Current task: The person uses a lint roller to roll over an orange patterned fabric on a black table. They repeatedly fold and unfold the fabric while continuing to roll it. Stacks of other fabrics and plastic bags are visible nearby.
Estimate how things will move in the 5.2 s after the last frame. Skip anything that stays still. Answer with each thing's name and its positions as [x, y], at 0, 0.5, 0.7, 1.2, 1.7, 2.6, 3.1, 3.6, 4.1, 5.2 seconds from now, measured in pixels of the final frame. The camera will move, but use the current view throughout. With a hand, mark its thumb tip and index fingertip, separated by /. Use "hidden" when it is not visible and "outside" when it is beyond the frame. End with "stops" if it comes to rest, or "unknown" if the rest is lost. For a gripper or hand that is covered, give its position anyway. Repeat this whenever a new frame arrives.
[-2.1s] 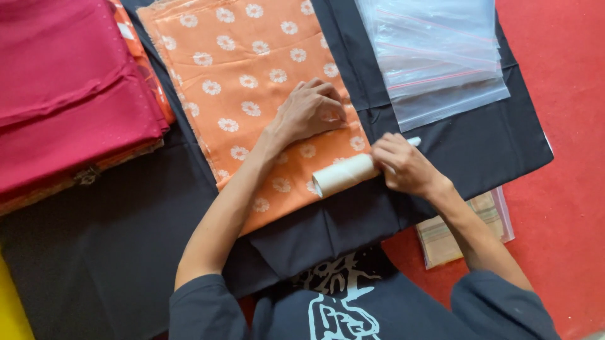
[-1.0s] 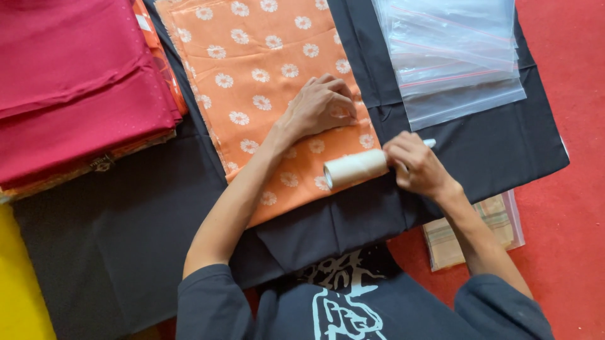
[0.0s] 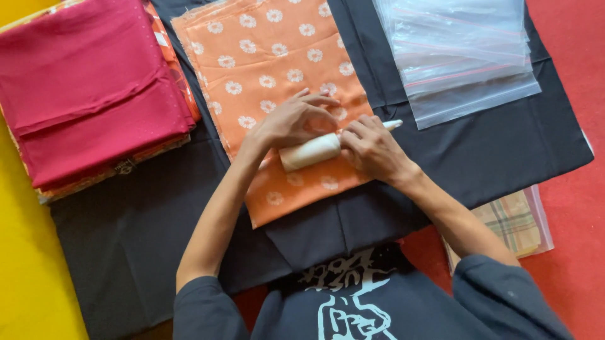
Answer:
white lint roller: [327, 146] [334, 174] [322, 152] [323, 157] [328, 169] [334, 184] [332, 175] [329, 159] [327, 150] [326, 153]
left hand: [329, 137]/[336, 128] [324, 144]/[335, 128] [323, 144]/[336, 126] [322, 148]/[337, 126] [317, 148]/[334, 126] [320, 150]/[337, 125] [322, 149]/[340, 125] [326, 150]/[340, 125] [323, 142]/[340, 123] [320, 145]/[339, 123]
right hand: [344, 141]/[346, 145] [352, 166]/[356, 173] [343, 145]/[342, 149] [343, 148]/[345, 154] [358, 157]/[351, 167] [362, 171]/[353, 180] [362, 164]/[351, 169] [351, 150]/[348, 158] [353, 141]/[346, 147] [351, 144]/[348, 151]

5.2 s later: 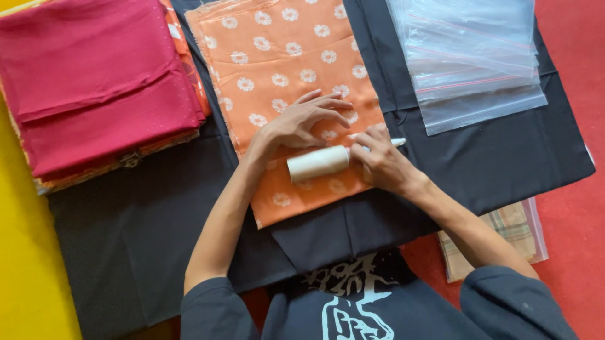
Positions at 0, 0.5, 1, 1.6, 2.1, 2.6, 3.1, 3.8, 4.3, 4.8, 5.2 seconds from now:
white lint roller: [336, 159] [333, 156] [341, 161] [306, 168] [305, 178] [310, 194] [313, 204] [310, 189] [312, 203] [309, 206] [303, 184]
left hand: [330, 150]/[349, 129] [330, 149]/[350, 129] [332, 152]/[349, 130] [296, 156]/[319, 122] [297, 158]/[322, 122] stops
right hand: [360, 151]/[357, 157] [360, 148]/[353, 153] [364, 156]/[363, 163] [330, 158]/[325, 165] [323, 169]/[330, 176] [337, 182]/[332, 192] [339, 191]/[333, 201] [335, 180]/[332, 186] [341, 193]/[332, 199] [334, 196]/[328, 202] [322, 176]/[320, 181]

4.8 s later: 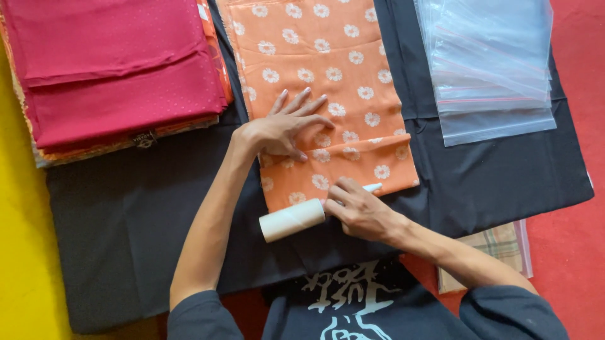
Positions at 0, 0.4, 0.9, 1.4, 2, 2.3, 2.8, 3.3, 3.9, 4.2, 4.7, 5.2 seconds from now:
white lint roller: [311, 212] [307, 190] [308, 184] [405, 111] [355, 95] [364, 96] [416, 114] [353, 125] [353, 135] [347, 99] [349, 98] [344, 95]
left hand: [305, 165]/[332, 126] [306, 165]/[330, 126] [306, 164]/[330, 125] [347, 161]/[367, 157] [391, 213]/[410, 176] [390, 202]/[409, 176] [384, 204]/[399, 190] [386, 209]/[401, 186] [384, 207]/[399, 186] [378, 205]/[402, 184] stops
right hand: [337, 204]/[331, 210] [327, 183]/[325, 188] [326, 178]/[326, 182] [420, 115]/[421, 117] [379, 97]/[373, 98] [381, 96]/[384, 100] [434, 119]/[433, 115] [379, 120]/[372, 126] [378, 132]/[374, 137] [370, 100]/[368, 103] [375, 98]/[366, 101] [368, 97]/[364, 99]

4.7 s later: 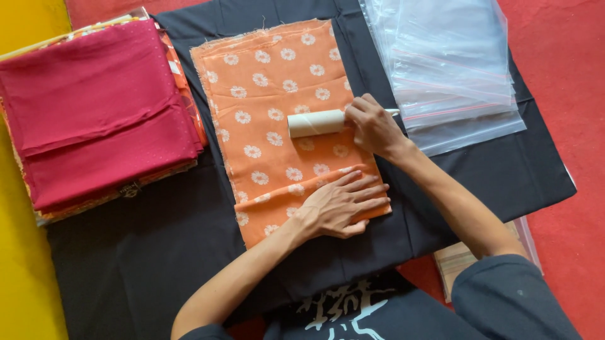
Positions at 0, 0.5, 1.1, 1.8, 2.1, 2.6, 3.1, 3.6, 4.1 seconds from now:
white lint roller: [333, 121] [328, 118] [328, 118] [330, 152] [319, 119] [321, 124] [331, 136] [365, 150] [367, 156]
right hand: [358, 118]/[349, 123] [352, 117]/[347, 121] [351, 118]/[347, 122] [353, 148]/[353, 152] [340, 122]/[337, 123] [340, 125]/[340, 127] [347, 131]/[349, 134] [389, 149]/[386, 154] [391, 154]/[387, 160]

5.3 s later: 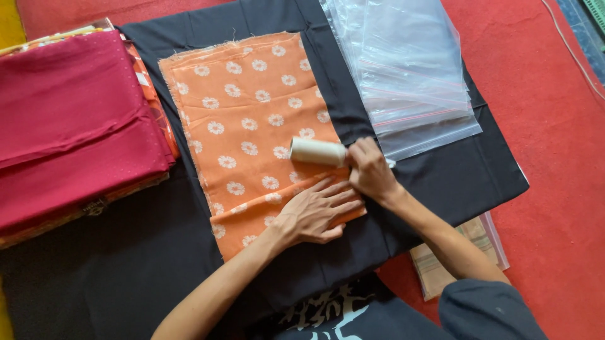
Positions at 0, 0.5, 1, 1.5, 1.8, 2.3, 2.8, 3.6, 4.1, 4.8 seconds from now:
white lint roller: [335, 154] [327, 164] [315, 173] [305, 177] [289, 126] [255, 137] [251, 153] [375, 127] [372, 133] [372, 133]
left hand: [344, 230]/[363, 205] [344, 225]/[361, 202] [347, 231]/[352, 212] [347, 225]/[365, 201] [348, 222]/[366, 199] [351, 223]/[371, 201] [349, 223]/[369, 203] [265, 203]/[255, 189] [240, 210]/[238, 194] [231, 222]/[191, 182]
right hand: [354, 161]/[352, 164] [347, 168]/[344, 173] [338, 172]/[333, 175] [324, 169]/[320, 176] [308, 128]/[306, 129] [275, 137]/[271, 138] [269, 158]/[268, 151] [377, 141]/[382, 139] [350, 163]/[349, 158] [366, 207]/[371, 149]

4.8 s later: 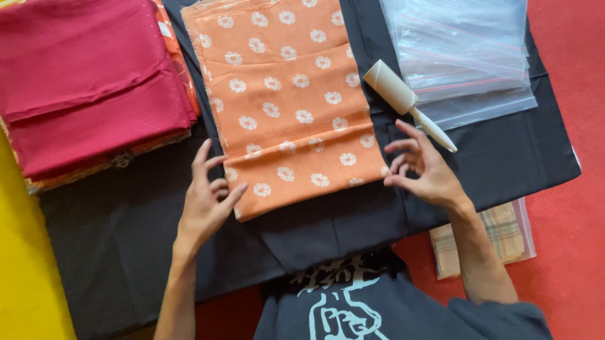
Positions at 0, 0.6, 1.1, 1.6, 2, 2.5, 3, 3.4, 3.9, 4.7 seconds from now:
orange floral fabric: [285, 105] [285, 107] [284, 105] [286, 106] [283, 102] [282, 96] [282, 104] [286, 113] [285, 113] [297, 154]
left hand: [242, 187]/[204, 143] [258, 218]/[225, 182] [260, 211]/[216, 177] [273, 199]/[231, 171] [313, 186]/[320, 163] [330, 202]/[334, 155] [323, 215]/[328, 176] [286, 223]/[296, 203] [269, 226]/[280, 207] [329, 235]/[329, 222]
right hand: [386, 184]/[399, 121] [379, 187]/[380, 154] [377, 180]/[368, 162] [372, 180]/[363, 156] [358, 177]/[364, 138] [375, 162]/[394, 128] [357, 202]/[354, 180] [349, 222]/[341, 183] [355, 210]/[348, 183] [397, 137]/[418, 104]

